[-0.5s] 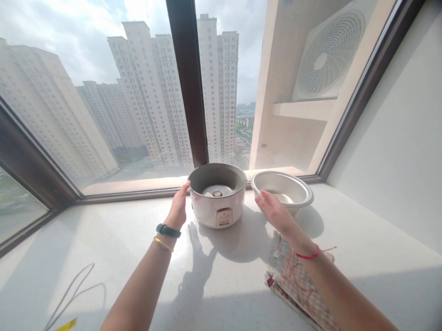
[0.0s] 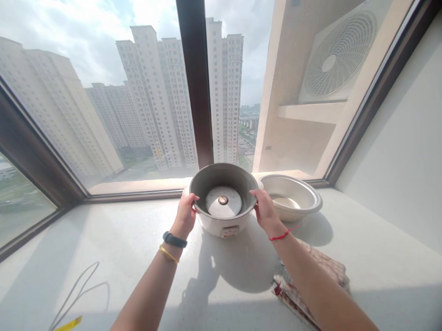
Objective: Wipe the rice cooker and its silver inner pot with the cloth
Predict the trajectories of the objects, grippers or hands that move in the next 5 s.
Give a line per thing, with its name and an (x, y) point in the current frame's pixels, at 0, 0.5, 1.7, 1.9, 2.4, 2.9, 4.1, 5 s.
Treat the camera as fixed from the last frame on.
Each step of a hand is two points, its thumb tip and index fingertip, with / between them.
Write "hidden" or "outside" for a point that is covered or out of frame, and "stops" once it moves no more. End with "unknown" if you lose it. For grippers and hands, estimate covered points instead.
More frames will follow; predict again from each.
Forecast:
white rice cooker body: (223, 200) (222, 237) (243, 263) (244, 263) (238, 263) (247, 266) (260, 272) (257, 277)
checkered cloth: (314, 278) (314, 278) (229, 218) (225, 224) (227, 253) (256, 214) (218, 255) (236, 220)
left hand: (199, 194)/(197, 192) (190, 245)/(183, 222) (205, 273)/(187, 234) (206, 273)/(188, 232) (201, 273)/(181, 236) (211, 273)/(189, 238) (207, 269)/(196, 232) (218, 269)/(194, 234)
right hand: (251, 191)/(253, 193) (270, 224)/(261, 215) (220, 233)/(210, 214) (213, 251)/(200, 235) (249, 299)/(230, 284) (261, 232)/(250, 230) (207, 247)/(204, 239) (241, 197)/(240, 200)

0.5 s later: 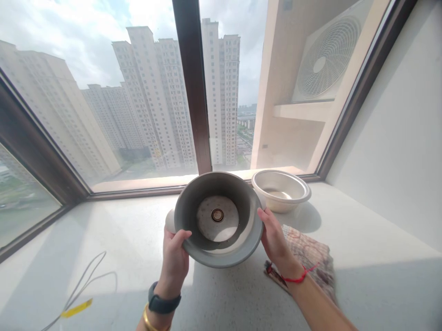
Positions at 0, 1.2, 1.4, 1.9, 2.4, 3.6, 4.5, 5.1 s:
white rice cooker body: (218, 219) (234, 235) (235, 235) (230, 234) (236, 236) (246, 237) (245, 244) (239, 238)
checkered cloth: (307, 259) (224, 206) (221, 211) (223, 237) (249, 203) (214, 230) (229, 204) (229, 265)
left hand: (190, 228)/(183, 210) (203, 251)/(187, 220) (204, 250)/(188, 218) (200, 250)/(181, 222) (208, 249)/(188, 223) (204, 244)/(195, 218) (214, 246)/(194, 220) (202, 247)/(188, 219)
right hand: (260, 209)/(253, 203) (217, 219)/(207, 204) (211, 235)/(198, 222) (242, 273)/(226, 262) (253, 218)/(244, 218) (205, 225)/(202, 221) (233, 185)/(234, 188) (229, 299)/(226, 274)

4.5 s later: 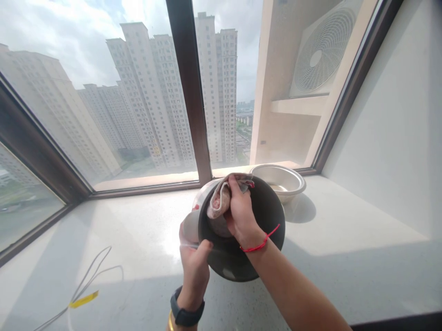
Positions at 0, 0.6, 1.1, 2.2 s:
white rice cooker body: (238, 230) (233, 225) (231, 226) (224, 217)
checkered cloth: (224, 195) (226, 252) (242, 195) (266, 222)
left hand: (212, 235)/(192, 212) (200, 236)/(186, 211) (200, 237)/(187, 213) (198, 227)/(186, 209)
right hand: (228, 177)/(229, 182) (226, 282)/(224, 261) (255, 210)/(236, 205) (276, 227)/(271, 217)

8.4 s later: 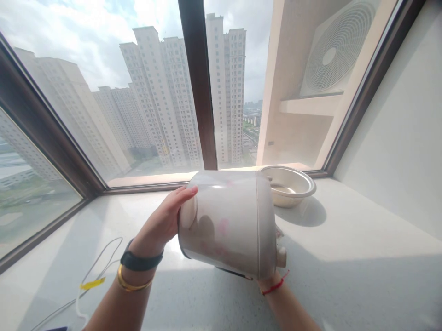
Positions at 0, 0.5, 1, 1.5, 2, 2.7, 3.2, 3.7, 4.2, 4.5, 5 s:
white rice cooker body: (227, 223) (224, 247) (222, 242) (221, 239) (221, 223) (227, 225) (224, 225) (220, 214) (218, 207) stops
checkered cloth: hidden hidden (230, 181) (226, 204) (253, 196) (272, 217) (280, 214) (270, 193) (252, 174) (274, 206) (282, 244)
left hand: (200, 187)/(212, 187) (185, 216)/(191, 212) unknown

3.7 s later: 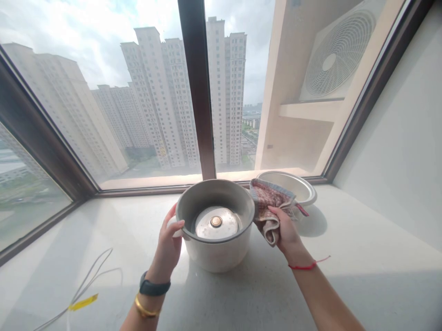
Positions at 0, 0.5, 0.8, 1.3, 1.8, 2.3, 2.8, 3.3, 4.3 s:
silver inner pot: (291, 189) (291, 189) (291, 189) (291, 189) (286, 192) (280, 157) (216, 186) (214, 199) (216, 205)
white rice cooker body: (216, 225) (215, 217) (214, 219) (215, 219) (215, 220) (214, 223) (213, 240) stops
checkered cloth: (271, 206) (254, 185) (280, 224) (284, 265) stops
left hand: (186, 219)/(182, 203) (188, 214)/(183, 201) (187, 219)/(174, 211) stops
right hand: (267, 205)/(264, 208) (247, 188)/(249, 189) (273, 216)/(276, 208) (289, 242)/(287, 233) (305, 197)/(312, 197) (323, 165)/(328, 156) (252, 182)/(250, 175) (246, 196)/(246, 195) (256, 220)/(257, 211)

